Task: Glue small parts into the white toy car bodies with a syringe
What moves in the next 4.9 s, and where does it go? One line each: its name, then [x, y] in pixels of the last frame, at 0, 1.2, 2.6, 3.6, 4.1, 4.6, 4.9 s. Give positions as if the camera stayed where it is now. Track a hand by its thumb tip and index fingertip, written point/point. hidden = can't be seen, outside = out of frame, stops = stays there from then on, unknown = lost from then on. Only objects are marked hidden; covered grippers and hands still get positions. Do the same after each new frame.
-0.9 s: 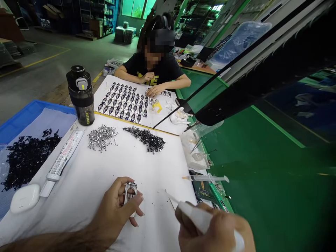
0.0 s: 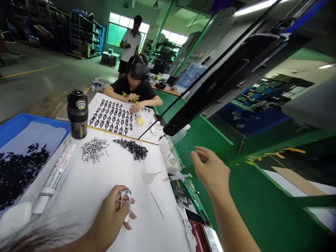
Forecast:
white toy car body: [125, 205] [126, 206] [131, 210] [130, 209] [130, 206] stops
clear plastic syringe: [178, 177] [178, 177] [178, 177] [204, 189] [160, 195] [157, 195] [157, 196]
thin metal applicator rod: [173, 150] hidden [187, 150] [170, 151] stops
left hand: [134, 196]/[131, 195] [131, 198]/[128, 190] [134, 193]/[134, 189] [128, 190]/[132, 186] stops

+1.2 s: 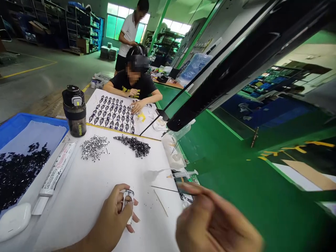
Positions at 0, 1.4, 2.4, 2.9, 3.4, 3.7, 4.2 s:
clear plastic syringe: [183, 174] [183, 174] [214, 190] [164, 196] [160, 196] stops
thin metal applicator rod: hidden [193, 146] [174, 148] stops
left hand: [133, 198]/[130, 190] [136, 194]/[136, 188] [130, 190]/[134, 185] stops

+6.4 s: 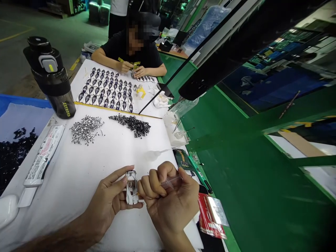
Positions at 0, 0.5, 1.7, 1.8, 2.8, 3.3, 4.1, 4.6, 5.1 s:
white toy car body: [132, 188] [132, 188] [132, 187] [132, 187] [130, 190] [135, 187] [120, 171] [128, 172] [129, 173]
clear plastic syringe: [168, 184] [168, 185] [169, 188] [169, 188] [193, 172] stops
small black plastic car part: hidden hidden hidden hidden hidden hidden [140, 174] [139, 172] [132, 175]
left hand: [134, 173]/[135, 166] [129, 173]/[134, 166] [129, 172]/[133, 165] [129, 173]/[133, 165] [128, 174]/[133, 171] [131, 173]/[138, 171] [119, 162]/[110, 150] [125, 164]/[120, 151] [126, 164]/[122, 152]
right hand: [181, 165]/[165, 182] [181, 166]/[164, 183] [182, 167]/[165, 185] [183, 167]/[166, 185] [136, 147]/[133, 141] [126, 136]/[132, 132] [144, 175]/[139, 167] [148, 183]/[142, 175] [142, 184]/[134, 176]

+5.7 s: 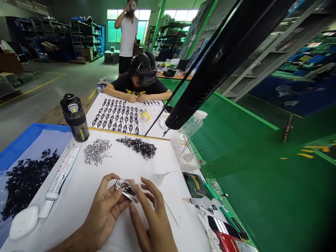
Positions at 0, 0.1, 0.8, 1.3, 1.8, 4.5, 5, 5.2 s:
white toy car body: [128, 190] [129, 189] [140, 209] [140, 205] [136, 201] hidden hidden hidden
white toy car body: hidden hidden hidden hidden hidden hidden [144, 136] [141, 170]
small black plastic car part: [129, 190] [130, 189] [142, 207] [141, 203] [138, 199] hidden hidden hidden
left hand: [124, 185]/[118, 177] [124, 188]/[117, 181] [132, 216]/[135, 206] [133, 205]/[135, 203] [133, 199]/[132, 198] unknown
right hand: [136, 204]/[134, 184] [139, 198]/[139, 182] [151, 213]/[148, 208] [149, 209]/[150, 191] [145, 205]/[145, 187] unknown

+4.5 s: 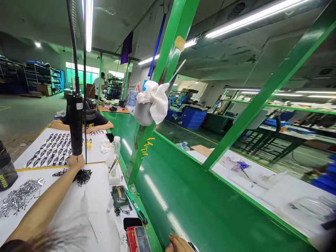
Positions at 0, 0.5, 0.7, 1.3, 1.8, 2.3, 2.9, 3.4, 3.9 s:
white toy car body: hidden [75, 160] [59, 189] [36, 244] [41, 240] [40, 233] [33, 222] [36, 236] [32, 244]
tiny silver car part: hidden hidden hidden hidden [41, 187] [48, 209] [45, 213] [42, 219] [39, 225]

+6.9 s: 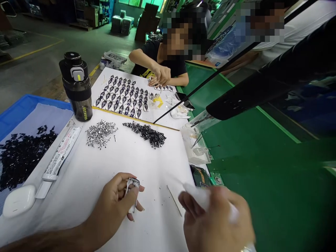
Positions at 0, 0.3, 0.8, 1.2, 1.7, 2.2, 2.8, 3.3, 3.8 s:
white toy car body: [132, 194] [128, 195] [127, 196] [127, 194] [128, 195] [131, 196] [131, 197] [136, 209] [142, 211]
small translucent glue bottle: [206, 199] [165, 172] stops
thin metal applicator rod: [197, 141] [197, 141] [197, 141] [201, 138] [230, 144] [153, 190] [155, 192] [238, 146] [225, 147]
left hand: [139, 185]/[137, 180] [132, 180]/[135, 181] [132, 183]/[135, 186] [133, 189]/[136, 195] [134, 188]/[138, 195] [138, 190]/[137, 183] [138, 189]/[136, 183] [142, 191]/[142, 185] [141, 192]/[145, 184]
right hand: [201, 179]/[194, 172] [160, 169]/[163, 165] [256, 202]/[262, 187] [216, 145]/[213, 139] [259, 142]/[260, 136] [167, 195]/[181, 191] [171, 192]/[185, 187] [294, 150]/[290, 145] [247, 142]/[243, 140]

